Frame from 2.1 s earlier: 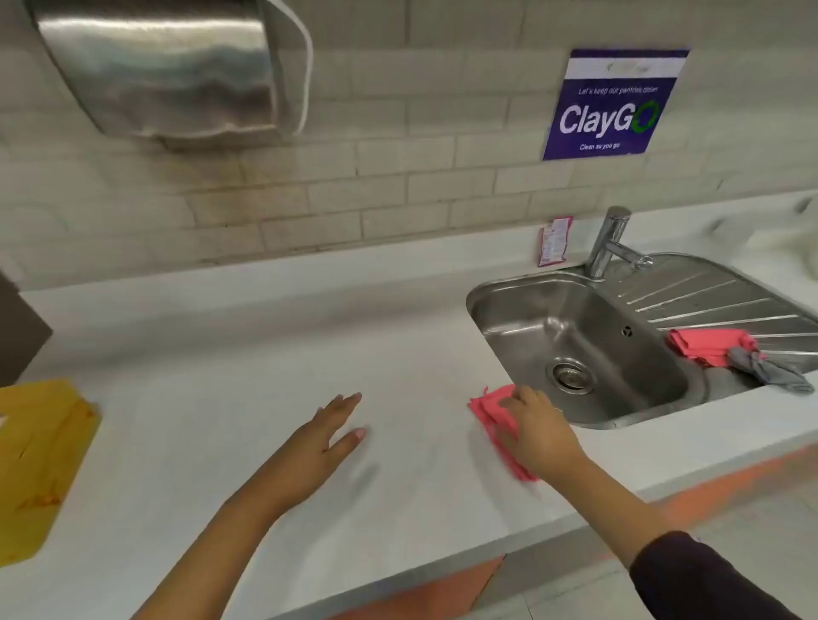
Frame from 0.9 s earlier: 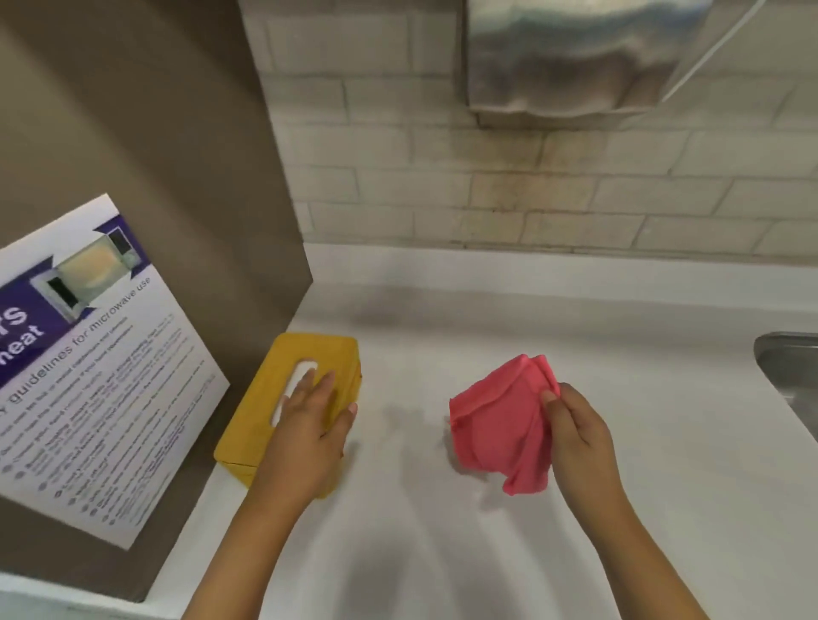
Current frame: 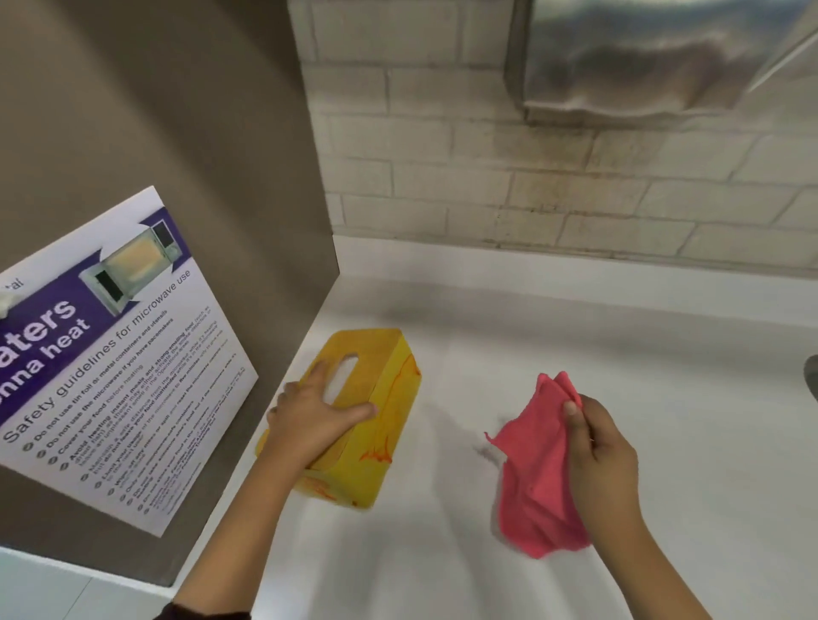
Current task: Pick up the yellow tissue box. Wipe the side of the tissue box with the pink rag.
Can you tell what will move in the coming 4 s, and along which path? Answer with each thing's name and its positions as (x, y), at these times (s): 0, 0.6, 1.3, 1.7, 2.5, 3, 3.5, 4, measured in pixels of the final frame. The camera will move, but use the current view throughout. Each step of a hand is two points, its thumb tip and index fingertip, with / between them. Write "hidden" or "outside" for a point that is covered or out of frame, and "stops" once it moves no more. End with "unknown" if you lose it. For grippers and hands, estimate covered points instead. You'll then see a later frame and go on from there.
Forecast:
yellow tissue box: (348, 415) (503, 483) (509, 482) (509, 484) (512, 485) (507, 483) (515, 483) (518, 482)
pink rag: (539, 470) (679, 561) (622, 472) (629, 484) (618, 491) (608, 488) (597, 494) (592, 494)
left hand: (378, 407)/(331, 356) (514, 450)/(523, 418) (539, 453)/(542, 412) (539, 453)/(545, 417) (540, 458)/(532, 408) (526, 455)/(517, 398) (539, 459)/(516, 399) (527, 449)/(516, 398)
right hand: (570, 403)/(549, 399) (706, 513)/(691, 514) (628, 451)/(616, 427) (622, 465)/(614, 452) (616, 453)/(604, 449) (615, 462)/(593, 438) (602, 462)/(578, 441) (593, 456)/(572, 436)

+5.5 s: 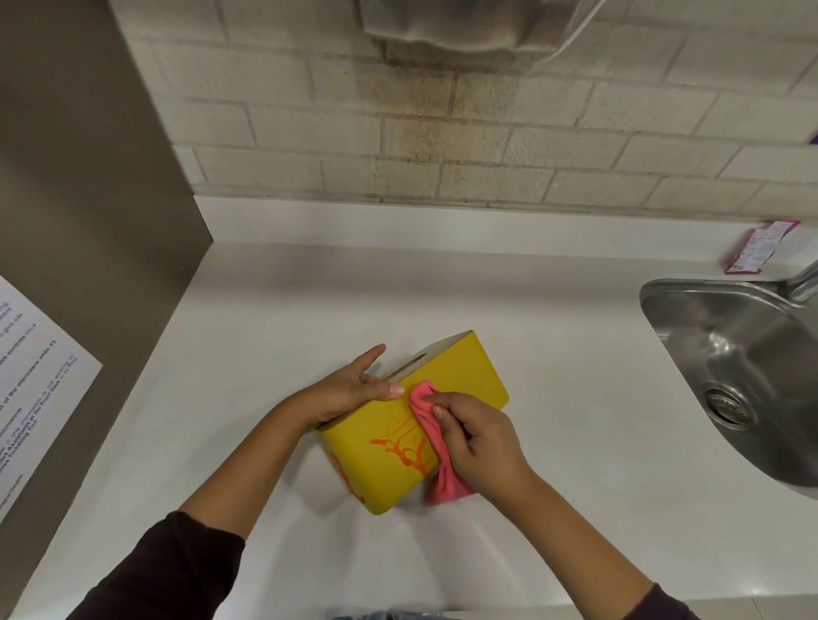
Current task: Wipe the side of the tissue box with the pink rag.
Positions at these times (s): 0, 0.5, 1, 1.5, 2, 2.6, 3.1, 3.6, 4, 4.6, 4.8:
yellow tissue box: (412, 422) (411, 422) (409, 419) (409, 415) (409, 411) (411, 412) (411, 409) (411, 410) (413, 414) (413, 413) (411, 405)
pink rag: (438, 442) (433, 444) (426, 446) (419, 449) (409, 456) (413, 457) (395, 482) (411, 534) (477, 512) (453, 478) (425, 497)
left hand: (405, 393)/(385, 348) (414, 395)/(387, 344) (410, 393)/(385, 344) (401, 380)/(380, 342) (402, 377)/(383, 340) (407, 377)/(384, 340) (400, 374)/(379, 340) (401, 375)/(380, 341) (407, 379)/(382, 342) (408, 380)/(383, 342) (403, 376)/(380, 341)
right hand: (434, 408)/(419, 396) (431, 409)/(414, 396) (421, 410)/(405, 398) (413, 413)/(397, 405) (406, 416)/(389, 407) (409, 410)/(389, 396) (379, 446)/(361, 441) (396, 504)/(377, 506) (502, 441)/(481, 454) (485, 423)/(460, 415) (445, 431)/(427, 447)

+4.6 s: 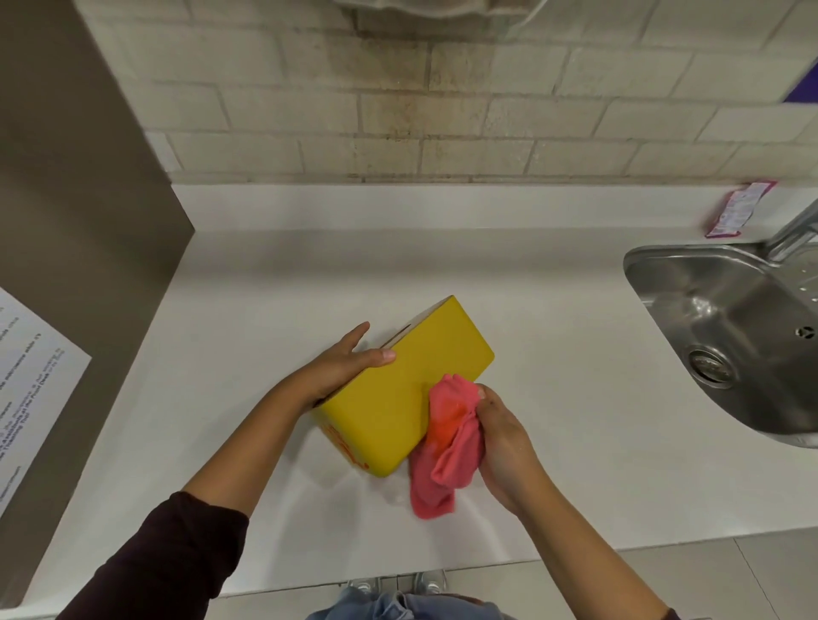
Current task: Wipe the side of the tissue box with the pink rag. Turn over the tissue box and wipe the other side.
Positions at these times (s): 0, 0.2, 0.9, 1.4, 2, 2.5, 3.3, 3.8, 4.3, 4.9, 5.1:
yellow tissue box: (405, 386) (403, 379) (404, 393) (403, 380) (397, 370) (379, 357) (377, 346) (380, 347) (380, 347) (381, 348) (385, 351)
pink rag: (446, 444) (419, 462) (491, 419) (488, 412) (468, 445) (438, 439) (485, 421) (454, 492) (453, 489) (458, 500) (459, 505)
left hand: (398, 353)/(372, 320) (392, 349)/(369, 319) (414, 341)/(398, 322) (447, 312)/(428, 300) (392, 383)/(415, 297) (365, 320)/(359, 311) (335, 322)/(348, 293) (337, 326)/(350, 296) (335, 325)/(348, 295) (339, 323)/(352, 293) (345, 329)/(358, 298)
right hand: (474, 390)/(450, 383) (436, 399)/(419, 415) (523, 364)/(497, 350) (524, 353)/(495, 342) (504, 377)/(458, 350) (471, 371)/(418, 347) (531, 360)/(510, 379) (458, 432)/(449, 440) (461, 493)/(474, 459) (471, 539)/(465, 535) (461, 498)/(463, 458)

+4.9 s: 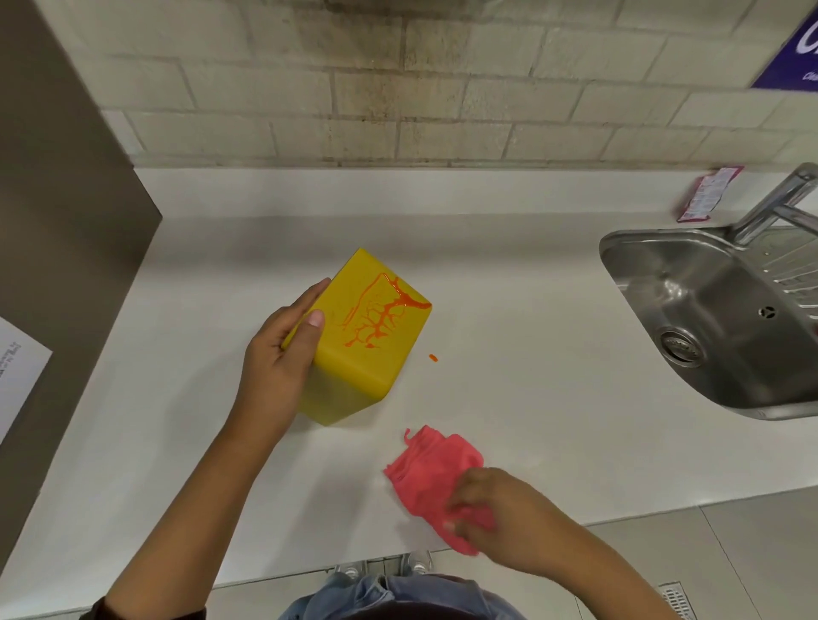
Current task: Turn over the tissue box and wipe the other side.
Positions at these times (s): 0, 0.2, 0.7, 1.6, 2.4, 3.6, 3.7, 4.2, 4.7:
yellow tissue box: (358, 335) (362, 338) (374, 357) (354, 345) (341, 348) (347, 336) stops
pink rag: (438, 483) (440, 488) (465, 475) (405, 337) (374, 296) (342, 345) (365, 351) (337, 342) (395, 430)
left hand: (314, 310)/(326, 279) (320, 316)/(333, 284) (341, 331)/(362, 298) (318, 304)/(346, 285) (315, 301)/(341, 282) (302, 287)/(339, 283) (301, 290)/(338, 284) (296, 281)/(335, 277) (294, 283)/(330, 281)
right hand: (451, 520)/(446, 517) (441, 482)/(444, 442) (457, 445)/(457, 445) (411, 303)/(391, 264) (366, 291)/(335, 261) (341, 334)/(307, 307) (366, 334)/(330, 306) (333, 327)/(298, 296) (367, 387)/(341, 392)

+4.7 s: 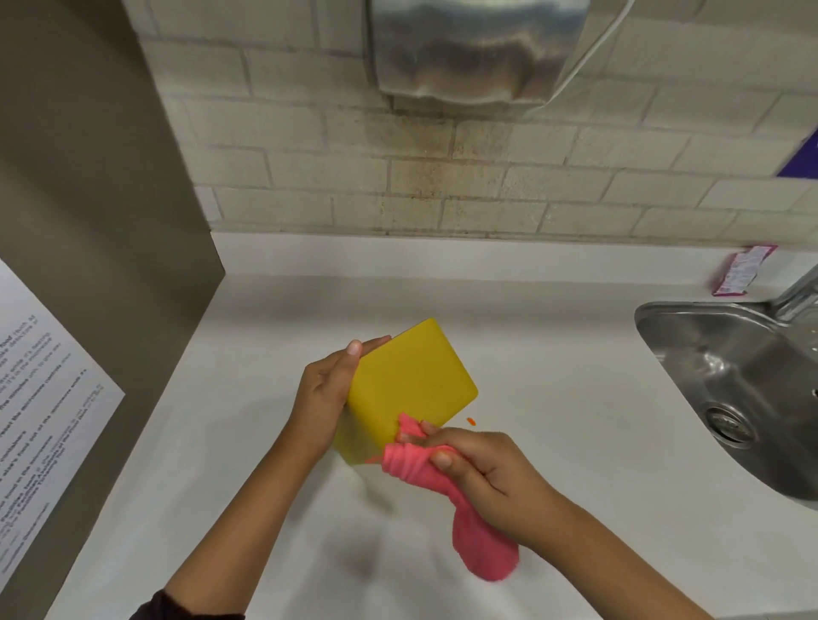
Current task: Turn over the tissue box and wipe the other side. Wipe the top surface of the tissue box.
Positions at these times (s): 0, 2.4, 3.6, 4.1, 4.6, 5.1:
yellow tissue box: (403, 390) (339, 421) (375, 416) stops
pink rag: (454, 492) (420, 492) (483, 508) (480, 502) (452, 495) (458, 490)
left hand: (361, 341)/(390, 340) (287, 385)/(311, 392) (311, 415)/(329, 394) stops
right hand: (428, 446)/(400, 448) (429, 416)/(388, 425) (508, 525)/(516, 470) (491, 599)/(484, 573) (445, 466)/(432, 460) (456, 536)/(443, 521)

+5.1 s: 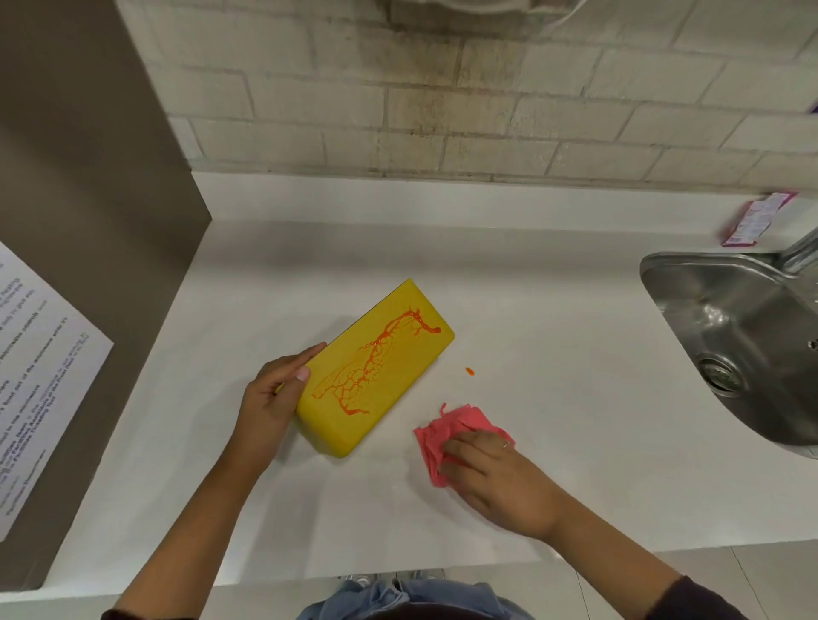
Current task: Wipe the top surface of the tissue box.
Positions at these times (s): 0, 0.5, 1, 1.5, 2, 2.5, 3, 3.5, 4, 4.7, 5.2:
pink rag: (455, 440) (481, 428) (443, 340) (382, 345) (402, 337) (391, 343) (378, 357) (366, 366) (369, 364) (415, 475) (384, 388)
right hand: (453, 482)/(440, 468) (491, 403)/(480, 390) (439, 318)/(438, 296) (390, 353)/(367, 330) (404, 330)/(392, 299) (396, 338)/(379, 310) (382, 353)/(364, 326) (370, 363)/(349, 338) (373, 353)/(355, 327) (400, 446)/(373, 437) (391, 353)/(369, 347)

